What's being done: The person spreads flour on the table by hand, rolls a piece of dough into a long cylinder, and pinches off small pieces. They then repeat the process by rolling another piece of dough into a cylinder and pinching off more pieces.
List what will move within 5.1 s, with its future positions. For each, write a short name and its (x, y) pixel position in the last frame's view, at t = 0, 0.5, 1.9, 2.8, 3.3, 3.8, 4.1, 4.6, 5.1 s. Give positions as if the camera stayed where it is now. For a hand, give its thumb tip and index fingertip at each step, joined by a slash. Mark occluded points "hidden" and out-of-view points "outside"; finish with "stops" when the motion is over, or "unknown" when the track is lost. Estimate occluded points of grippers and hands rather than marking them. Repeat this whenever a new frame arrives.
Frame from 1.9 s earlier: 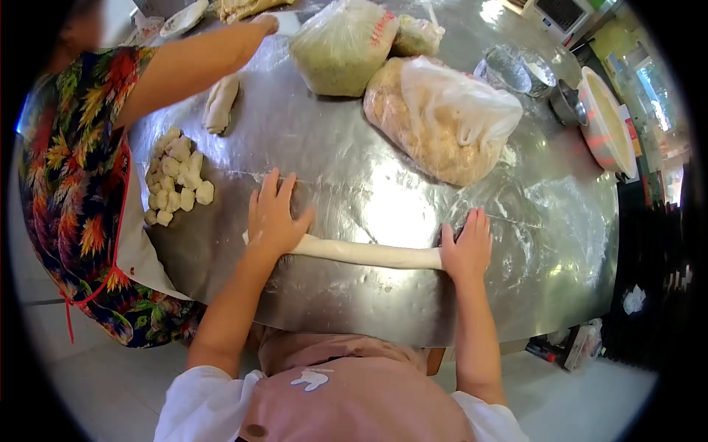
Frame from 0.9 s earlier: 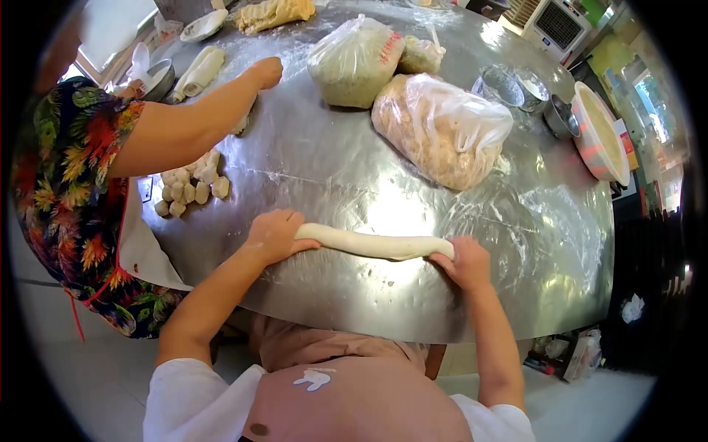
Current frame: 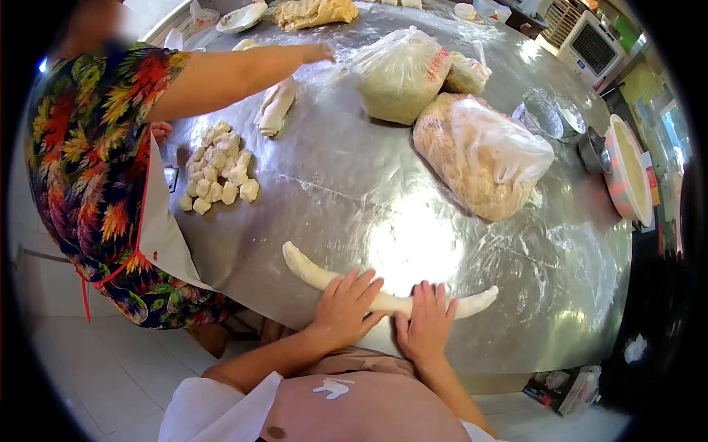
long white dough roll: (385, 303) (373, 305) (388, 320) (413, 288) (398, 283) (387, 284) (407, 226) (401, 279) (389, 294)
left hand: (380, 313)/(379, 281) (349, 309)/(340, 274) (325, 285)/(316, 249) (393, 308)/(404, 286) (385, 311)/(392, 284) (360, 316)/(363, 277) (402, 200)/(392, 171) (399, 270)/(401, 234) (385, 301)/(383, 269)
right hand: (399, 313)/(420, 287) (423, 322)/(444, 299) (458, 319)/(482, 299) (526, 195)/(533, 181) (368, 261)/(388, 230) (432, 322)/(456, 288) (462, 217)/(471, 210) (463, 256)/(471, 239) (394, 303)/(417, 277)

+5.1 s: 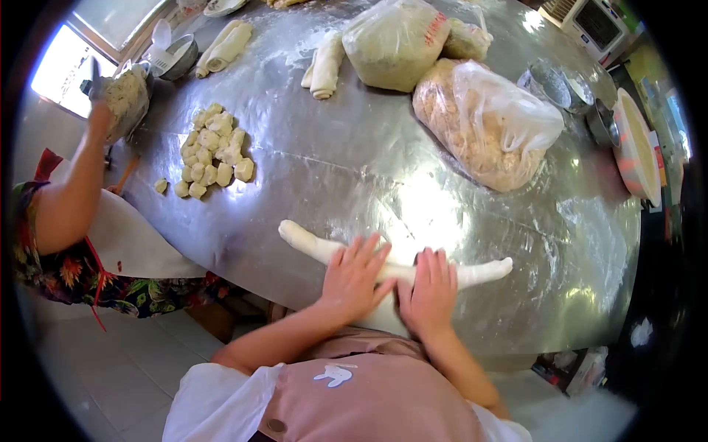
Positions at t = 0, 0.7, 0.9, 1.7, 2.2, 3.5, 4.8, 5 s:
long white dough roll: (394, 273) (396, 248) (398, 237) (395, 278) (403, 238) (397, 260) (328, 262) (320, 260)
left hand: (390, 281)/(386, 247) (361, 234)/(343, 195) (348, 199)/(325, 166) (313, 281)/(304, 246) (426, 211)/(425, 178) (318, 255)/(310, 221) (435, 289)/(434, 269) (429, 289)/(429, 272)
right hand: (399, 282)/(423, 254) (454, 241)/(484, 223) (469, 228)/(492, 210) (483, 304)/(496, 284) (422, 193)/(431, 175) (477, 289)/(495, 268) (438, 266)/(442, 267) (422, 270)/(434, 270)

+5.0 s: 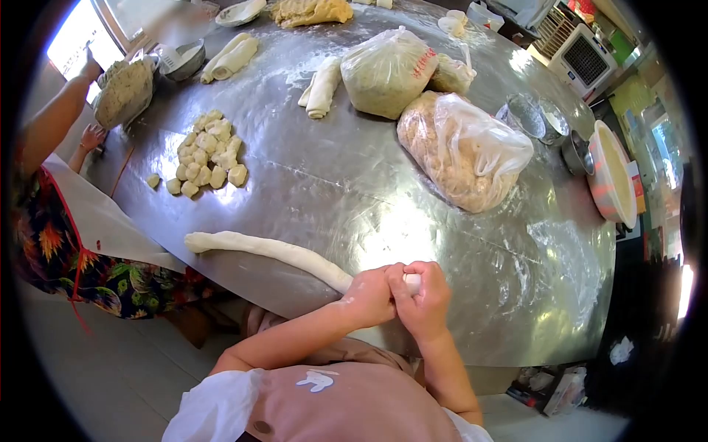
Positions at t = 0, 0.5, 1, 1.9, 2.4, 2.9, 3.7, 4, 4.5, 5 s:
long white dough roll: (304, 260) (296, 263) (287, 260) (283, 265) (284, 263) (298, 284) (275, 280) (278, 279) (268, 275) (294, 279)
small white dough piece: (412, 283) (445, 241) (390, 203) stops
small white dough piece: hidden hidden hidden hidden (392, 268) (428, 226) stops
small white dough piece: hidden hidden hidden hidden hidden hidden (387, 249) (379, 200) (352, 172) (352, 172)
small white dough piece: hidden hidden hidden hidden hidden hidden hidden hidden (346, 266) (406, 206)
left hand: (403, 295)/(403, 279) (419, 311)/(418, 293) (391, 284)/(400, 238) (398, 281)/(383, 217) (384, 281)/(385, 269) (413, 286)/(408, 230) (376, 279)/(374, 268) (376, 283)/(368, 228) (355, 277)/(359, 246) (394, 298)/(391, 292)
right hand: (397, 272)/(408, 272) (429, 230)/(438, 238) (385, 267)/(392, 263) (402, 242)/(410, 228) (375, 259)/(388, 257) (435, 235)/(443, 221) (371, 240)/(383, 241) (383, 218)/(398, 193) (342, 259)/(348, 248) (393, 213)/(404, 216)

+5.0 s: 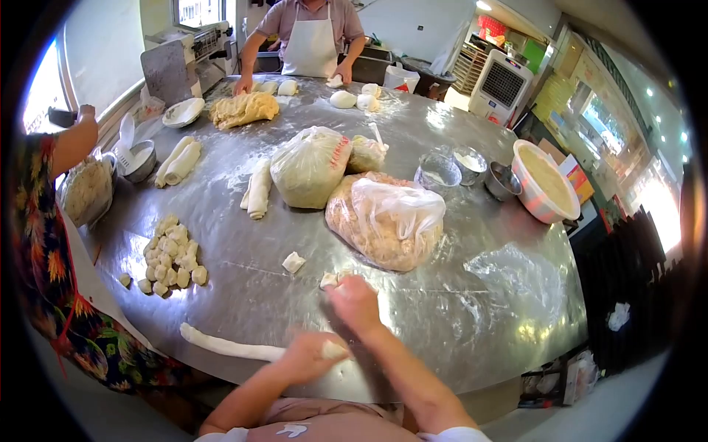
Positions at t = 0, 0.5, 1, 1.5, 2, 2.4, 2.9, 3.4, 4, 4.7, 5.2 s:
long white dough roll: (260, 352) (255, 351) (250, 350) (259, 359) (256, 357) (271, 359) (262, 355) (268, 352) (277, 356) stops
small white dough piece: (341, 281) (307, 264) stops
small white dough piece: hidden hidden (314, 324) (314, 285) stops
small white dough piece: hidden hidden hidden hidden (313, 336) (332, 299) (328, 293) stops
small white dough piece: hidden hidden hidden hidden hidden hidden hidden (325, 322) (300, 294) stops
small white dough piece: hidden hidden hidden hidden hidden hidden hidden hidden hidden (335, 322) (339, 303)
left hand: (344, 354)/(341, 350) (328, 344)/(299, 296) (319, 344)/(317, 333) (331, 348)/(296, 296) (321, 352)/(320, 338) (344, 371)/(342, 361) (321, 347)/(309, 304) (327, 346)/(326, 336) (334, 343)/(308, 294) (334, 349)/(332, 341) (336, 345)/(311, 298)
right hand: (329, 288)/(340, 289) (304, 332)/(308, 325) (301, 326)/(311, 321) (316, 325)/(319, 307) (303, 335)/(309, 328) (331, 299)/(344, 296) (303, 337)/(308, 329) (313, 317)/(322, 315) (314, 341)/(315, 330) (322, 318)/(333, 316) (315, 345)/(320, 333)

